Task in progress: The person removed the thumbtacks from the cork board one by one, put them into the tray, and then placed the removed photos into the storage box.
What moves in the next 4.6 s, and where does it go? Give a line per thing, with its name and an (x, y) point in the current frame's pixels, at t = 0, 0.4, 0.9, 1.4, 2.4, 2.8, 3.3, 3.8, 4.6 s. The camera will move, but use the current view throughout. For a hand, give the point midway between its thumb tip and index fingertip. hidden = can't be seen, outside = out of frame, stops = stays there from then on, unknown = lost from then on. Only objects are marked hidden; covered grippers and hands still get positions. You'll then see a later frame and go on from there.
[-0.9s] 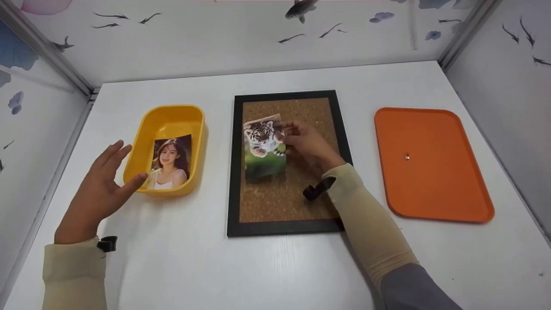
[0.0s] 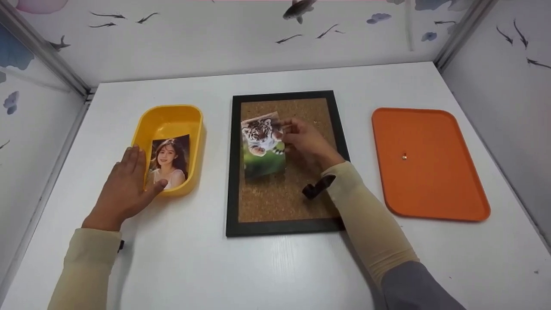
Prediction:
tiger cub photo: (263, 146) (266, 145) (265, 146) (264, 145) (209, 142) (183, 146) (168, 152) (166, 157) (170, 165)
right hand: (283, 133) (286, 133) (285, 133) (285, 132) (229, 128) (201, 130) (184, 137) (180, 145) (177, 151)

